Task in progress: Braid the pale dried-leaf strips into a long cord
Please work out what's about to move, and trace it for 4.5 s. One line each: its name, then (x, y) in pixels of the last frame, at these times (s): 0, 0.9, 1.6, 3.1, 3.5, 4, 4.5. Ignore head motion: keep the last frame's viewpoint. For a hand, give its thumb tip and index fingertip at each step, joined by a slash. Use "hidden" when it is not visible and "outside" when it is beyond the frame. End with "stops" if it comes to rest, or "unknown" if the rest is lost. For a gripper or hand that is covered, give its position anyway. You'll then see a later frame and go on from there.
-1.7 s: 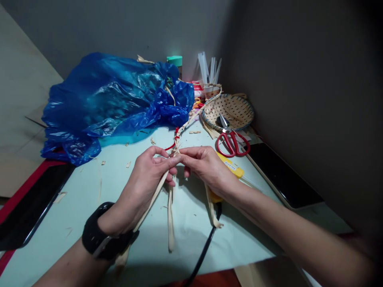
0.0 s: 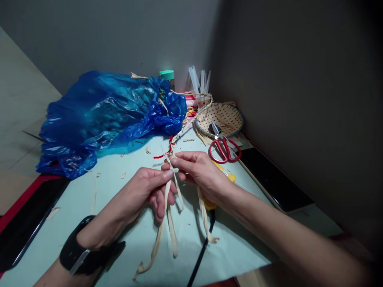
braided pale dried-leaf strips: (170, 162) (170, 161) (169, 167) (165, 165) stops
left hand: (176, 171)/(178, 195) (175, 169)/(174, 171) (171, 169)/(166, 178) (168, 168)/(165, 178) (164, 173)/(165, 163) (171, 195)/(178, 201) (160, 168)/(165, 174)
right hand: (170, 159)/(166, 168) (171, 166)/(169, 172) (177, 170)/(178, 178) unknown

